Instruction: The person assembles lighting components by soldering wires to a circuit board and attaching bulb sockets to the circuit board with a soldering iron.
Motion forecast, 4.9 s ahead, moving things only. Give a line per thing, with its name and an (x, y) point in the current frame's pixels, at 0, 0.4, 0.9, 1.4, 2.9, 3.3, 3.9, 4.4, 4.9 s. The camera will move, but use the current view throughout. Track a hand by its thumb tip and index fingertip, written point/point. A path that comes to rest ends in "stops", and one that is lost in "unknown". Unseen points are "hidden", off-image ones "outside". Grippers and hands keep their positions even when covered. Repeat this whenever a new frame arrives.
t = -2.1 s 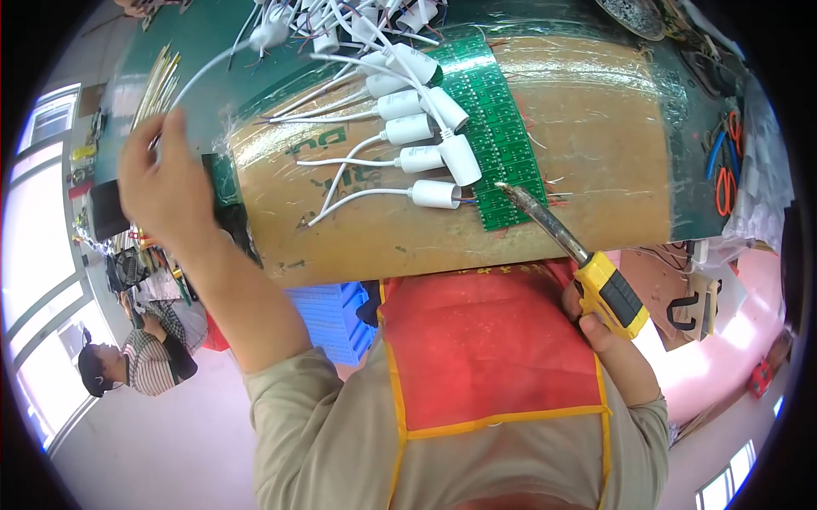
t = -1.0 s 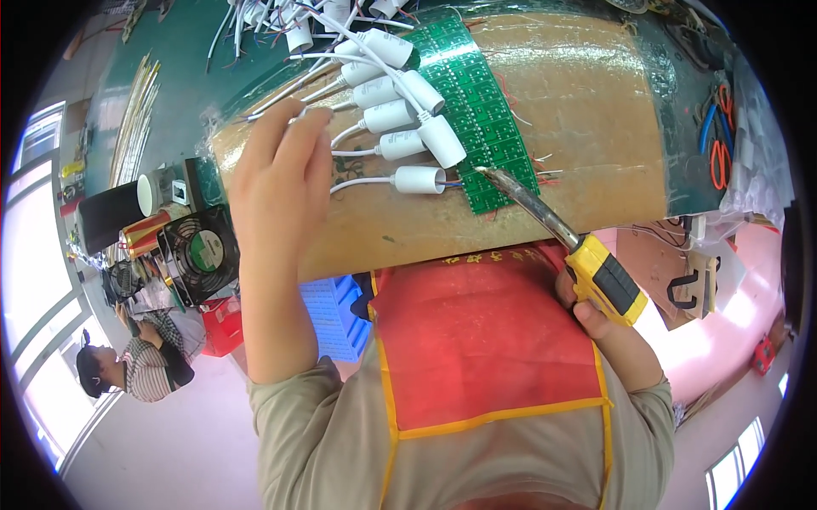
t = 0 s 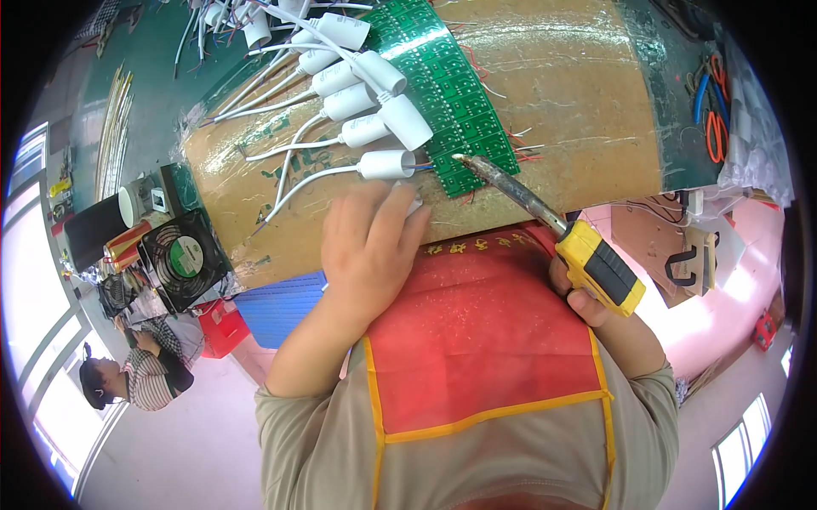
white bulb socket with cable: (406, 200) (390, 206) (393, 204) (405, 190) (401, 183) (402, 183) (403, 185) stops
left hand: (413, 209)/(409, 185) (413, 214)/(419, 188) (411, 220)/(414, 201) (421, 198)/(426, 190) (424, 193)/(430, 184) (425, 193)/(428, 183) (421, 194)/(428, 185) (428, 193)/(434, 184) (429, 192)/(433, 186)
right hand: (562, 295)/(571, 290) (560, 304)/(562, 274) (560, 298)/(571, 290) (564, 298)/(572, 290) (568, 297)/(579, 293) (565, 310)/(568, 281) (566, 297)/(579, 295) stops

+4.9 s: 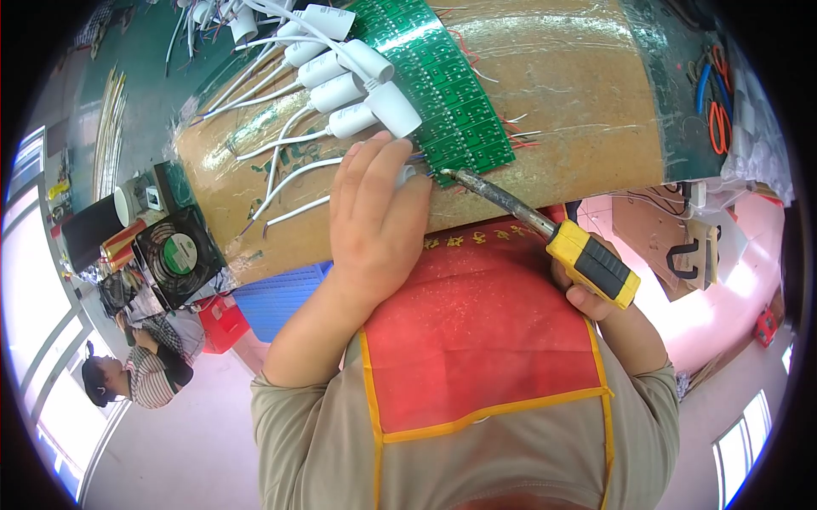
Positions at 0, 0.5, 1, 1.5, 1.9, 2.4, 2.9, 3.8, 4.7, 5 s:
yellow soldering gun: (585, 259) (582, 258) (579, 257) (599, 256) (706, 100) (678, 30) stops
white bulb socket with cable: (398, 177) (399, 177) (399, 176) (401, 174) (396, 177) (401, 165) (397, 173) (426, 148) (390, 183) (388, 210)
green circuit board with white sockets attached: (420, 91) (420, 91) (420, 91) (420, 91) (420, 91) (420, 91) (420, 91) (184, 23) (281, 53) (281, 83)
green circuit board strip with red wires: (452, 79) (452, 79) (452, 79) (452, 79) (452, 79) (452, 79) (452, 79) outside outside (334, 20)
left hand: (419, 184)/(422, 178) (421, 185)/(424, 181) (421, 185)/(423, 179) (421, 182)/(425, 175) (419, 188)/(419, 183) (425, 182)/(426, 176) (397, 195)/(384, 171) (349, 213)/(309, 192) (353, 76)/(330, 26) (345, 113)/(352, 44)
right hand: (563, 290)/(574, 287) (563, 290)/(568, 283) (559, 292)/(555, 269) (579, 294)/(579, 282) (710, 129)/(665, 94) (679, 38)/(656, 41) (638, 49)/(634, 46) outside outside (257, 10)/(348, 7)

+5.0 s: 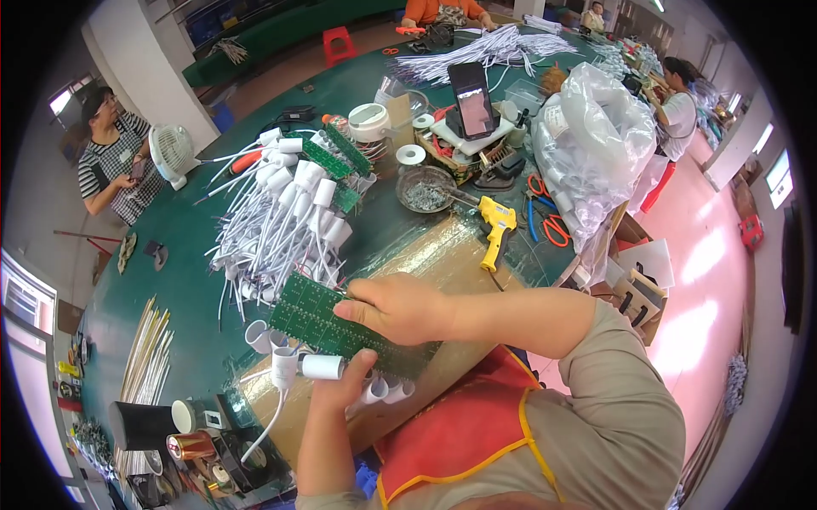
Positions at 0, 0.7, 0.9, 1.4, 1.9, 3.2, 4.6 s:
white bulb socket with cable: (398, 390) (401, 407) (401, 409) (402, 410) (407, 408) (396, 400) hidden
green circuit board with white sockets attached: (347, 339) (354, 350) (355, 350) (355, 350) (355, 350) (353, 345) (291, 147)
green circuit board strip with red wires: (359, 314) (369, 324) (370, 325) (370, 326) (376, 325) (374, 321) (418, 322)
left hand: (368, 351)/(358, 320) (373, 363)/(368, 335) (374, 365)/(370, 338) (374, 368)/(373, 340) (384, 365)/(385, 339) (370, 348)/(369, 329) (284, 143)/(261, 156)
right hand: (340, 312)/(361, 307) (349, 317)/(350, 325) (351, 316)/(348, 326) (352, 315)/(351, 328) (362, 312)/(354, 327) (356, 307)/(357, 313) (413, 315)/(411, 308)

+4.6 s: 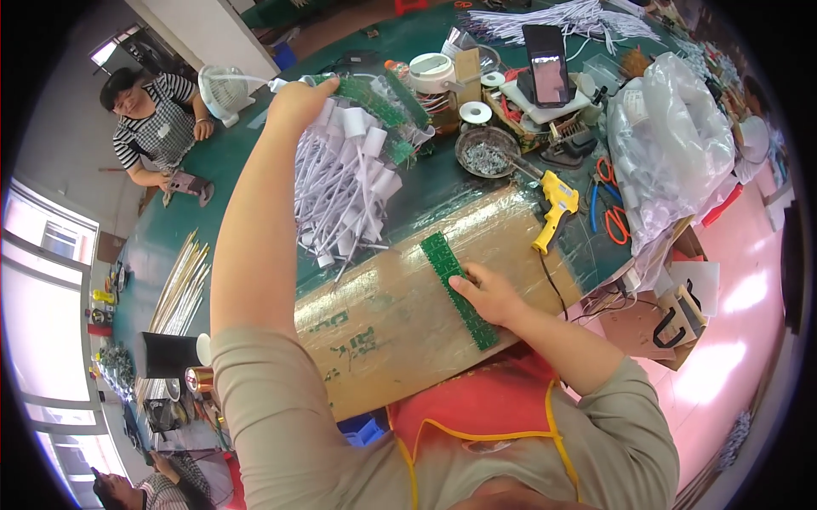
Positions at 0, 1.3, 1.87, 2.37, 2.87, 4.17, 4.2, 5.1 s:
yellow soldering gun: (559, 194) (559, 194) (559, 194) (561, 196) (572, 187) (466, 277) (458, 282) (444, 280)
white bulb socket with cable: hidden hidden (194, 273) (361, 323) (359, 304) (388, 277) stops
left hand: (342, 84)/(318, 96) (276, 203)/(266, 207) (198, 271)/(183, 267) (383, 321)/(381, 315) (377, 294)/(374, 291) (392, 274)/(389, 271) stops
right hand: (455, 281)/(455, 273) (453, 285)/(459, 267) (564, 228)/(573, 229) (545, 223)/(569, 229) (587, 217)/(590, 208) (507, 302)/(506, 262) (501, 311)/(498, 271) (481, 311)/(481, 291)

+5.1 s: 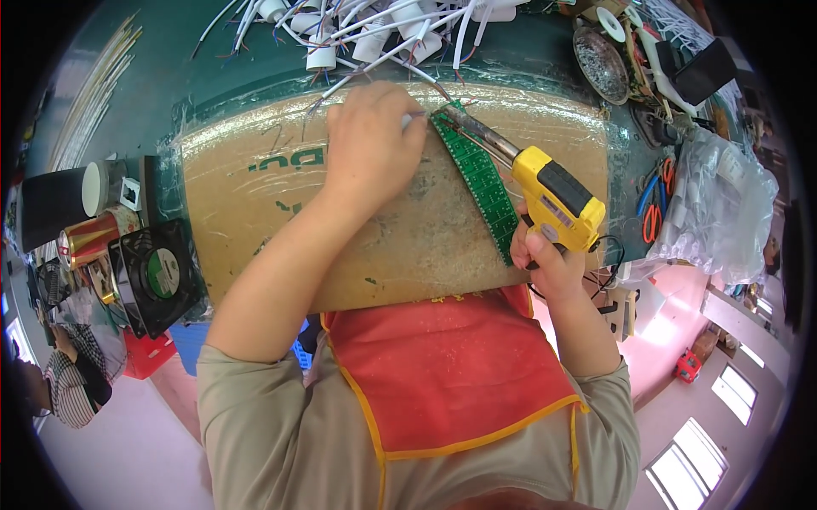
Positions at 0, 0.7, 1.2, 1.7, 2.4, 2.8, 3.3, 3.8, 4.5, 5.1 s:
yellow soldering gun: (551, 194) (582, 209) (551, 222) (538, 214) (534, 212) (539, 211) (537, 216) (540, 214) (541, 218) (542, 221)
green circuit board strip with red wires: (483, 182) (481, 186) (458, 217) stops
white bulb socket with cable: (402, 124) (408, 127) (381, 155) (384, 155) (381, 156) (382, 153) (371, 159) (365, 156) stops
left hand: (417, 121)/(410, 112) (425, 128)/(420, 120) (395, 153)/(391, 142) (396, 152)/(394, 142) (394, 153)/(392, 142) (392, 151)/(392, 142) (386, 158)/(383, 149) (384, 154)/(380, 144) (370, 151)/(367, 143) (379, 155)/(375, 146)
right hand: (527, 237)/(521, 203) (544, 255)/(530, 203) (521, 275)/(512, 227) (515, 264)/(506, 222) (513, 260)/(505, 230) (515, 263)/(505, 218) (497, 262)/(494, 225) (496, 251)/(490, 234) (485, 248)/(480, 234) (490, 254)/(489, 241)

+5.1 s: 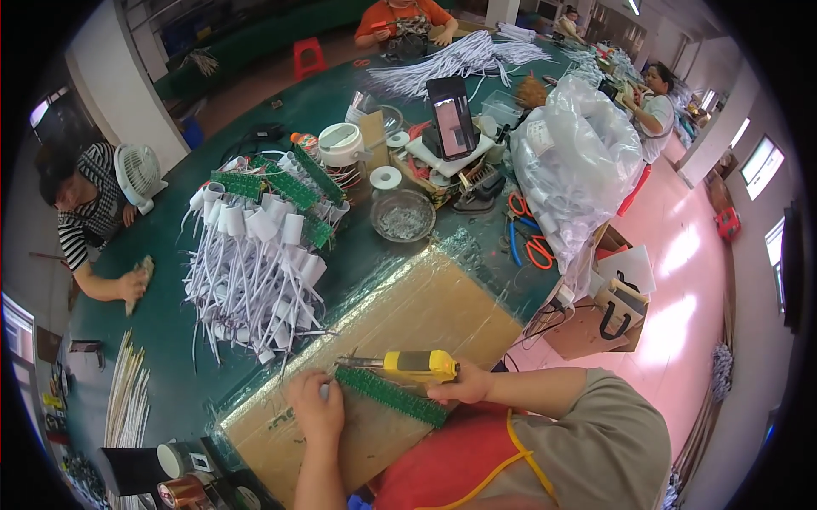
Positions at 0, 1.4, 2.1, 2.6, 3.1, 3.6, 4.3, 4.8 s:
yellow soldering gun: (416, 365) (420, 361) (419, 362) (445, 354) (443, 361) (440, 360) (443, 357) (445, 354)
right hand: (428, 395)/(426, 388) (431, 394)/(421, 381) (430, 394)/(422, 385) (452, 392)/(445, 383) (453, 397)/(442, 382) (447, 397)/(437, 373) (452, 396)/(433, 368) (452, 392)/(432, 366)

